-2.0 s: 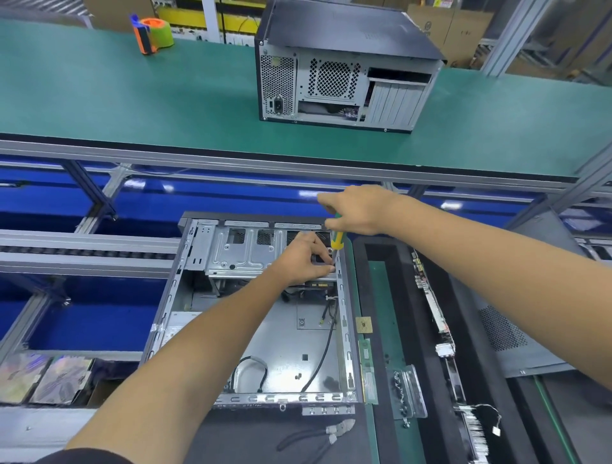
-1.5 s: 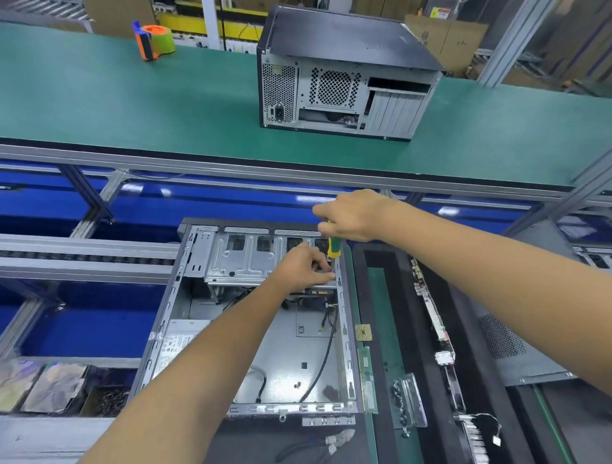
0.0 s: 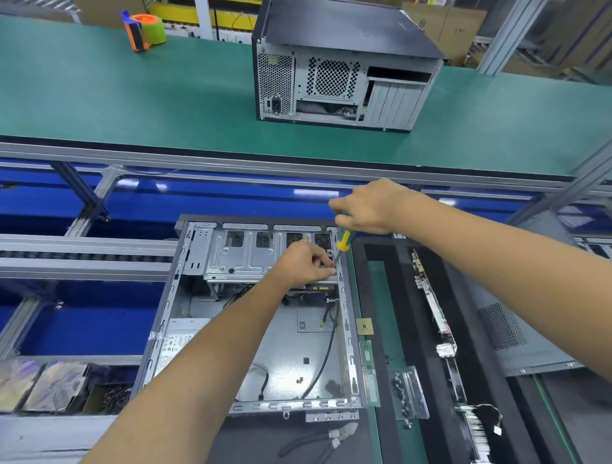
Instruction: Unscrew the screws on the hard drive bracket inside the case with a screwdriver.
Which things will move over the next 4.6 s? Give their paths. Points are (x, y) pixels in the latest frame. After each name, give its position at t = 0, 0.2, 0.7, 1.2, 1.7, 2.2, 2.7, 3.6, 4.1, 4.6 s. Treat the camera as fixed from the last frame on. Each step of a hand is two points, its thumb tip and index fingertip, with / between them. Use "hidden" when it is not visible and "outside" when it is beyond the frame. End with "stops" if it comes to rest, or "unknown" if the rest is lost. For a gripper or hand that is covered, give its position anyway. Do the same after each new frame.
green and yellow screwdriver: (345, 241) (343, 243) (340, 245) (341, 242) (343, 245) (348, 243) (339, 248) (349, 228) stops
right hand: (339, 216)/(345, 214) (347, 236)/(328, 228) (339, 223)/(327, 222) (335, 228)/(321, 219) (349, 235)/(327, 223) (346, 218)/(348, 216) (348, 243)/(339, 243) (354, 220)/(348, 219) stops

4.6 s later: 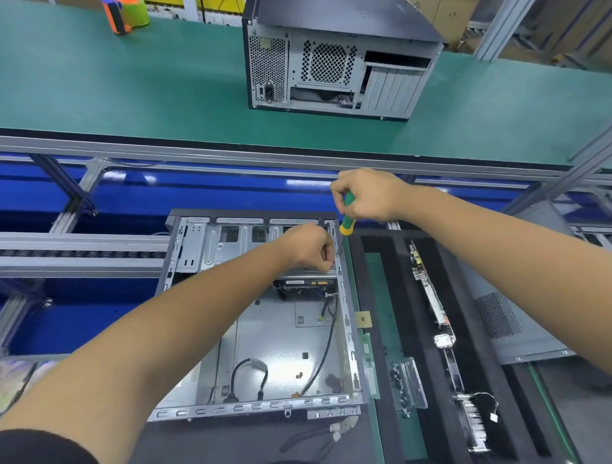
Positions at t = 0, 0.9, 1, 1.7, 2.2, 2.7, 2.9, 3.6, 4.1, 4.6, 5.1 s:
green and yellow screwdriver: (347, 225) (347, 224) (347, 223) (352, 223) (348, 223) (350, 223) (351, 223) (322, 212) (293, 215) stops
left hand: (324, 265)/(326, 264) (324, 261)/(324, 262) (324, 261)/(325, 261) (316, 263)/(318, 264) (324, 260)/(323, 261) (323, 262)/(323, 262) (321, 262)/(322, 263) (282, 251)/(279, 238) (284, 242)/(285, 235) (286, 243)/(285, 239) (282, 239)/(284, 241)
right hand: (354, 210)/(347, 213) (353, 208)/(345, 211) (353, 207)/(345, 211) (357, 206)/(351, 210) (355, 205)/(348, 210) (357, 206)/(350, 209) (360, 207)/(351, 210) (332, 202)/(324, 202) (297, 203)/(296, 202) (288, 195)/(294, 197) (297, 202)/(291, 200)

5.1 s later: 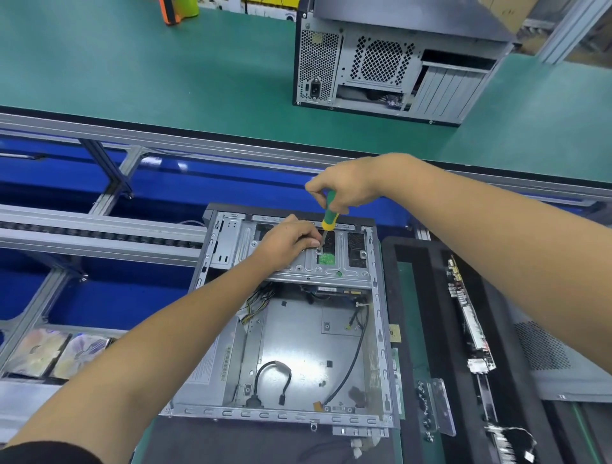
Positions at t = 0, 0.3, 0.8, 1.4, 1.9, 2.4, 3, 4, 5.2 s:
green and yellow screwdriver: (329, 220) (326, 222) (331, 222) (332, 223) (328, 223) (325, 222) (328, 221) (321, 223) (345, 232)
left hand: (317, 243)/(318, 244) (322, 252)/(318, 246) (323, 252)/(318, 246) (323, 257)/(318, 246) (323, 258)/(317, 246) (324, 257)/(317, 248) (323, 257)/(317, 247) (322, 255)/(315, 248) (318, 254)/(317, 251)
right hand: (339, 208)/(333, 205) (330, 213)/(323, 210) (340, 210)/(323, 201) (329, 197)/(330, 196) (333, 210)/(315, 201) (320, 198)/(319, 194) (322, 203)/(322, 191) (330, 212)/(320, 211) (363, 211)/(346, 227)

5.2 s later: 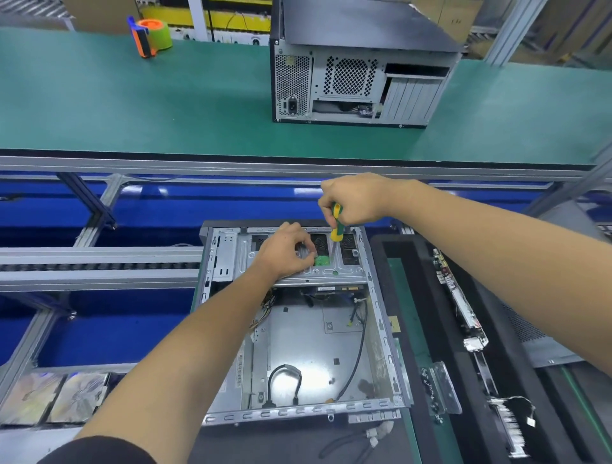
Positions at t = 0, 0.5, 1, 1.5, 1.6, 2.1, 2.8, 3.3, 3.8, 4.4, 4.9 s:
green and yellow screwdriver: (338, 232) (349, 248) (348, 248) (349, 246) (349, 246) (372, 240) (405, 244) (373, 217) (379, 218) (371, 221) (369, 222)
left hand: (314, 257)/(312, 254) (310, 249)/(309, 250) (311, 253)/(311, 248) (307, 236)/(308, 237) (301, 235)/(306, 235) (343, 276)/(340, 270) (450, 314)/(440, 310) (343, 248)/(334, 236) (362, 245)/(361, 244) (354, 247)/(351, 245) (353, 244)/(350, 243)
right hand: (351, 210)/(337, 227) (364, 225)/(348, 242) (357, 228)/(343, 244) (360, 225)/(344, 241) (360, 225)/(346, 241) (388, 229)/(375, 231) (416, 225)/(412, 226) (379, 198)/(380, 201) (372, 198)/(377, 200) (364, 199)/(371, 202) (357, 191)/(377, 196)

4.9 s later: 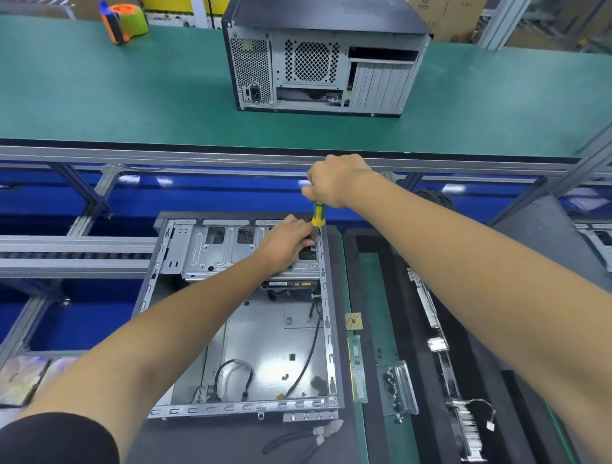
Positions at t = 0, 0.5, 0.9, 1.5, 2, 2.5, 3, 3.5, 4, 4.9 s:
left hand: (310, 239)/(309, 238) (314, 239)/(310, 240) (315, 239)/(309, 241) (315, 238)/(309, 237) (314, 241)/(309, 243) (316, 249)/(310, 245) stops
right hand: (306, 184)/(326, 189) (310, 179)/(325, 189) (307, 185)/(320, 190) (309, 188)/(322, 195) (323, 200)/(328, 196) (306, 197)/(309, 198) (323, 198)/(326, 199) (320, 193)/(330, 195) (322, 203)/(313, 210) (318, 214)/(310, 212)

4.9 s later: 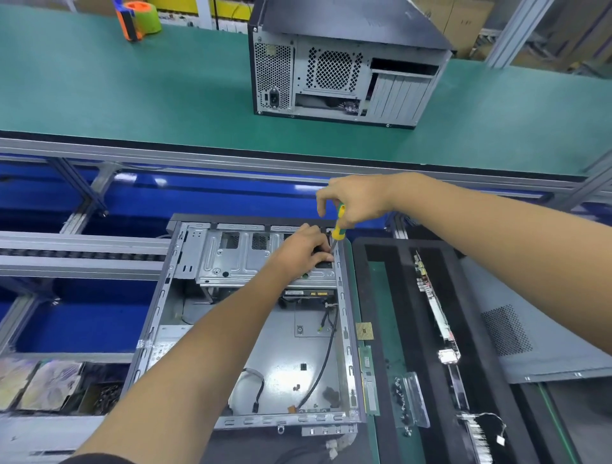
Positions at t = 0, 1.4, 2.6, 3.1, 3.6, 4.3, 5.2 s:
green and yellow screwdriver: (339, 229) (337, 227) (345, 221) (358, 236) (450, 308) (407, 248) (345, 241)
left hand: (333, 257)/(325, 253) (333, 258)/(326, 255) (331, 251)/(326, 250) (334, 252)/(331, 256) (413, 352)/(405, 342) (355, 268)/(369, 269) (333, 268)/(331, 266)
right hand: (341, 223)/(332, 220) (333, 210)/(336, 207) (357, 207)/(342, 215) (368, 221)/(366, 218) (447, 283)/(452, 288) (409, 221)/(417, 225) (335, 213)/(350, 222)

